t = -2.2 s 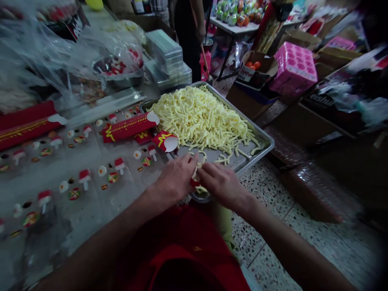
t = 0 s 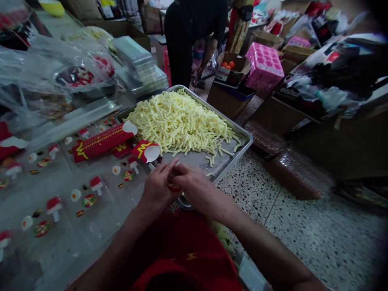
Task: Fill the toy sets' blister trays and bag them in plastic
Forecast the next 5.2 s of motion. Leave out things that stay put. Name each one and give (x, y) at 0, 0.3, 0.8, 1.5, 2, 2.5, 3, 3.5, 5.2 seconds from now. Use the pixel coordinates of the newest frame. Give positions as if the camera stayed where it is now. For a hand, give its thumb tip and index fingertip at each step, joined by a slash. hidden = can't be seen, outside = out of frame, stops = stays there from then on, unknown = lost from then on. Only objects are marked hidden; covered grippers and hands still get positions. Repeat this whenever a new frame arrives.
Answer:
red toy fries carton: (173, 184) (162, 182) (163, 173) (165, 174) (173, 176) (173, 175) (67, 216) (104, 148) (82, 161)
left hand: (179, 184)/(179, 158) (174, 175)/(168, 156) (172, 172)/(161, 147) (172, 177)/(162, 149) (177, 181)/(172, 152) (171, 174)/(165, 154) (74, 214)/(13, 211) (90, 160)/(85, 132) (106, 144)/(95, 114)
right hand: (176, 182)/(171, 186) (172, 177)/(164, 172) (224, 149)/(226, 153) (213, 162)/(213, 160) (210, 175)/(207, 174) (167, 177)/(165, 184) (43, 241)/(45, 236) (83, 151)/(103, 148) (141, 158)/(144, 158)

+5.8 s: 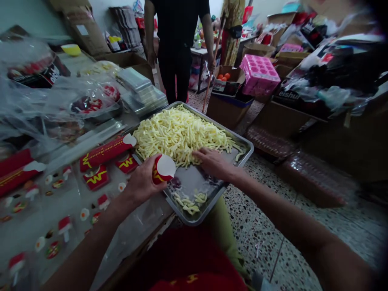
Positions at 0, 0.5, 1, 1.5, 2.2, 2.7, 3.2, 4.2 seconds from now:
red toy fries carton: (162, 169) (159, 167) (149, 173) (154, 177) (172, 181) (187, 169) (176, 154) (152, 171)
left hand: (165, 181)/(161, 155) (167, 174)/(158, 154) (159, 178)/(147, 157) (161, 183)/(153, 161) (176, 189)/(171, 166) (195, 177)/(185, 161) (180, 160)/(175, 143) (162, 180)/(147, 157)
right hand: (204, 160)/(195, 155) (202, 168)/(199, 164) (213, 153)/(213, 151) (207, 167)/(202, 165) (203, 174)/(199, 174) (191, 165)/(189, 161) (173, 155)/(172, 155) (188, 188)/(188, 190)

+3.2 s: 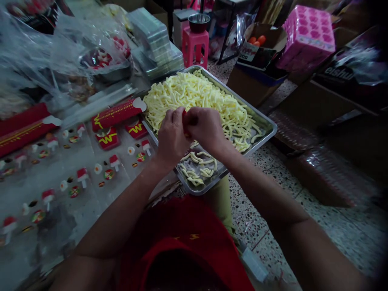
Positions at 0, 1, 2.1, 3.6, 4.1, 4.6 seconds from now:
red toy fries carton: (186, 123) (158, 138) (192, 143) (170, 129) (176, 145) (186, 143)
left hand: (190, 130)/(186, 108) (169, 147)/(155, 121) (194, 148)/(190, 127) (178, 142)/(168, 112) (181, 153)/(176, 131) (190, 147)/(187, 128)
right hand: (183, 121)/(182, 122) (194, 159)/(194, 162) (198, 146)/(197, 152) (203, 152)/(196, 146) (194, 132)/(195, 133) (191, 143)/(186, 148)

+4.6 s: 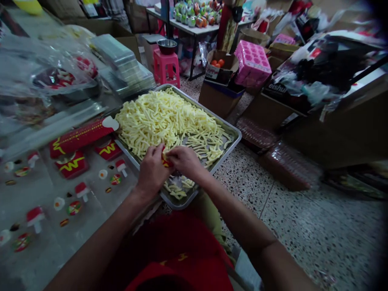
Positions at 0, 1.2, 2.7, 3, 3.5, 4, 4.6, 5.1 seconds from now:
red toy fries carton: (166, 159) (86, 176) (31, 190) stops
red toy fries carton: hidden hidden hidden (148, 133) (163, 153) (166, 158) (168, 161) (170, 165)
short stack of nested red cartons: (84, 137) (84, 137) (69, 145) (96, 143) (101, 143) stops
left hand: (170, 163)/(164, 145) (100, 187)/(57, 167) (117, 146)/(115, 127) (142, 149)/(135, 116) (171, 161)/(158, 135) (173, 168)/(164, 138) (172, 173)/(166, 144) (173, 175)/(167, 151)
right hand: (170, 159)/(165, 164) (76, 182)/(78, 182) unknown

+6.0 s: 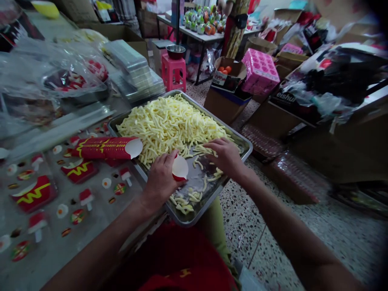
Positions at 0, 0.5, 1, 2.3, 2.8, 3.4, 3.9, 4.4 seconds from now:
red toy fries carton: (179, 169) (170, 166) (172, 168) (151, 151) (150, 167) (130, 166) (146, 179) (145, 180)
left hand: (184, 178)/(179, 151) (177, 174)/(170, 147) (176, 176)/(171, 148) (170, 163)/(153, 135) (165, 178)/(150, 146) (151, 177)/(132, 149) (163, 187)/(146, 158) (162, 191)/(147, 160)
right hand: (206, 155)/(201, 150) (209, 160)/(201, 156) (201, 163)/(200, 166) (203, 153)/(198, 152) (191, 158)/(192, 161) (201, 162)/(194, 155) (198, 174)/(186, 173) (194, 172)/(188, 166)

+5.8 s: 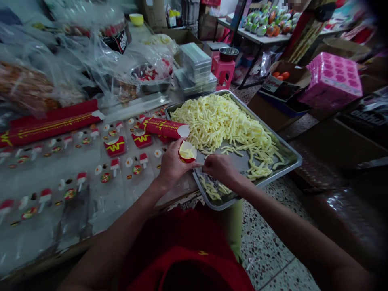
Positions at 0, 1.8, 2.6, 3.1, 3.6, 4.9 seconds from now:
red toy fries carton: (187, 153) (80, 153) (93, 151) stops
red toy fries carton: hidden hidden (191, 131) (200, 144) (205, 150) (222, 154)
short stack of nested red cartons: (165, 129) (153, 127) (151, 122) (159, 124) stops
left hand: (198, 163)/(186, 138) (84, 147)/(81, 137) (186, 145)/(194, 119) (200, 154)/(201, 132) (204, 159)/(207, 135) (226, 165)/(225, 146)
right hand: (207, 166)/(206, 168) (148, 127)/(152, 131) (194, 136)/(194, 138) (245, 148)/(240, 147) (218, 149)/(231, 149) (241, 152)/(239, 146)

